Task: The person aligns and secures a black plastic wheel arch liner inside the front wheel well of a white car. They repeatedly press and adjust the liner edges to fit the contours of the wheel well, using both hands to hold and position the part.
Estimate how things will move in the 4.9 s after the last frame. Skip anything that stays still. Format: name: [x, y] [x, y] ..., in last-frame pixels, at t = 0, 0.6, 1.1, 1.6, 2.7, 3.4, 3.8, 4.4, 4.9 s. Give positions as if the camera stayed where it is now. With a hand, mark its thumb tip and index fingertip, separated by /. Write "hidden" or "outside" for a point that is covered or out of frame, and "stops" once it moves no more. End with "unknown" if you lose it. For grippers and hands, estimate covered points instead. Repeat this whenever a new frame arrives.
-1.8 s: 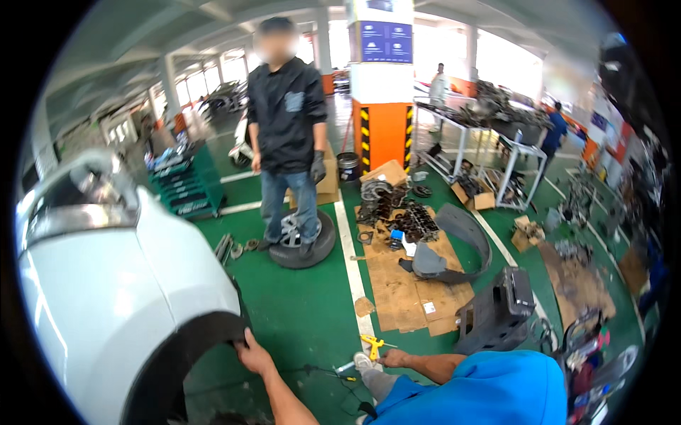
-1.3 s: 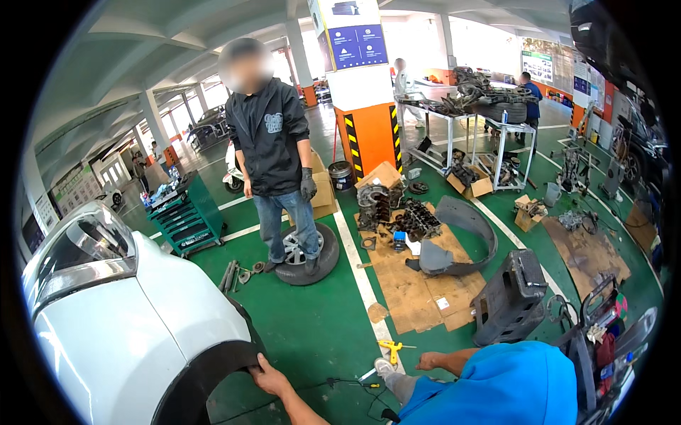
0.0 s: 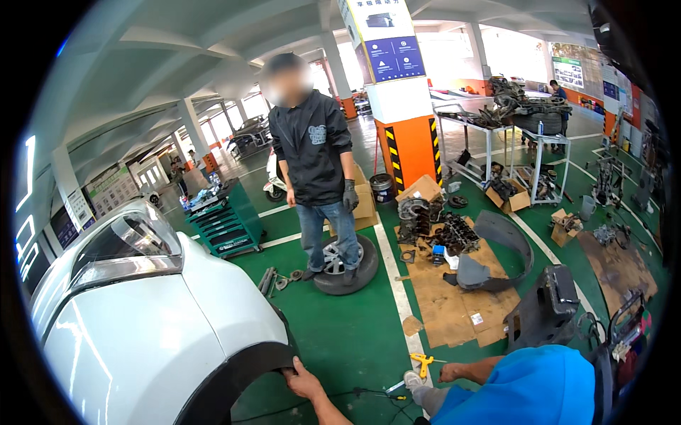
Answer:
black plastic wheel arch liner: [226, 393] [222, 401] [224, 398] [221, 405] outside outside outside outside [216, 369]

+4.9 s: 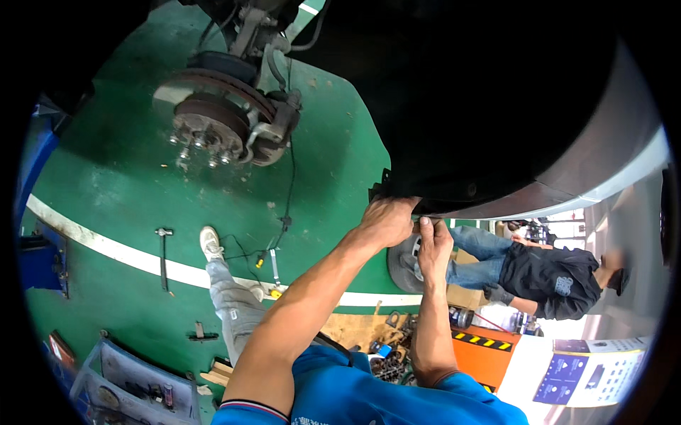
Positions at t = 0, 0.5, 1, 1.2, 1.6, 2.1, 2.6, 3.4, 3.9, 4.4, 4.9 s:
black plastic wheel arch liner: [436, 96] [459, 134] [459, 150] [463, 153] [469, 153] [479, 161] [472, 158] [472, 160] [471, 162] stops
left hand: [405, 219]/[417, 196] [407, 224]/[424, 200] [406, 225]/[423, 201] [407, 225]/[422, 202] [421, 233]/[419, 212] [423, 234]/[421, 212] [425, 230]/[422, 208] [425, 233]/[421, 208] stops
right hand: [425, 218]/[422, 224] [428, 224]/[428, 227] [425, 229]/[426, 227] [424, 232]/[426, 230] [417, 239]/[424, 232] [412, 243]/[420, 236] [409, 241]/[418, 234] stops

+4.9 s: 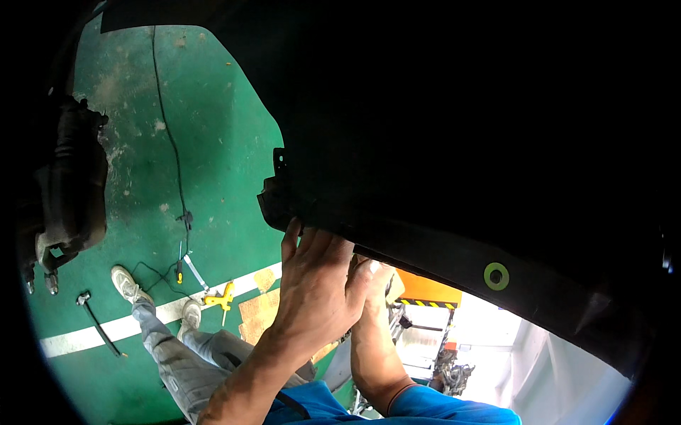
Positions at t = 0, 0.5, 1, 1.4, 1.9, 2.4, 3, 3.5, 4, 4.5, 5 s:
left hand: [366, 268]/[357, 218] [353, 276]/[364, 227] [328, 267]/[357, 230] [331, 269]/[356, 235] [333, 270]/[356, 228] [327, 272]/[351, 229] [327, 270]/[357, 223] [318, 269]/[355, 224] [320, 273]/[351, 229] [328, 276]/[355, 229] [330, 277]/[351, 226]
right hand: [345, 248]/[356, 229] [348, 242]/[359, 221] [353, 235]/[368, 213] [353, 242]/[366, 219] [347, 256]/[364, 231] [344, 245]/[363, 224] [348, 258]/[363, 237] [324, 253]/[358, 233] [316, 244]/[361, 228] stops

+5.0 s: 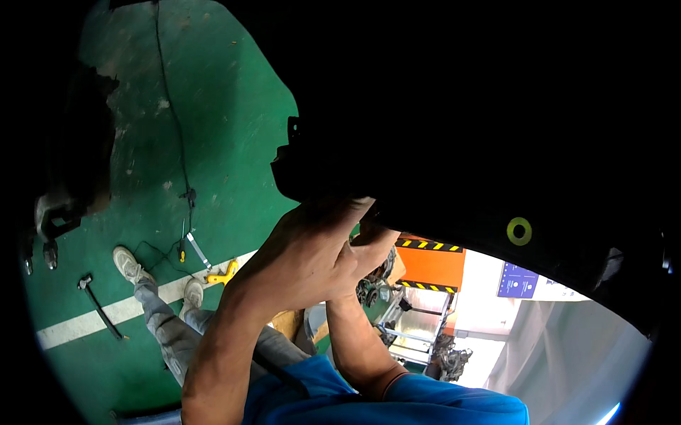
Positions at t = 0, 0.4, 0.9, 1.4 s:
black plastic wheel arch liner: [438, 101] [421, 88] [429, 84] [439, 90]

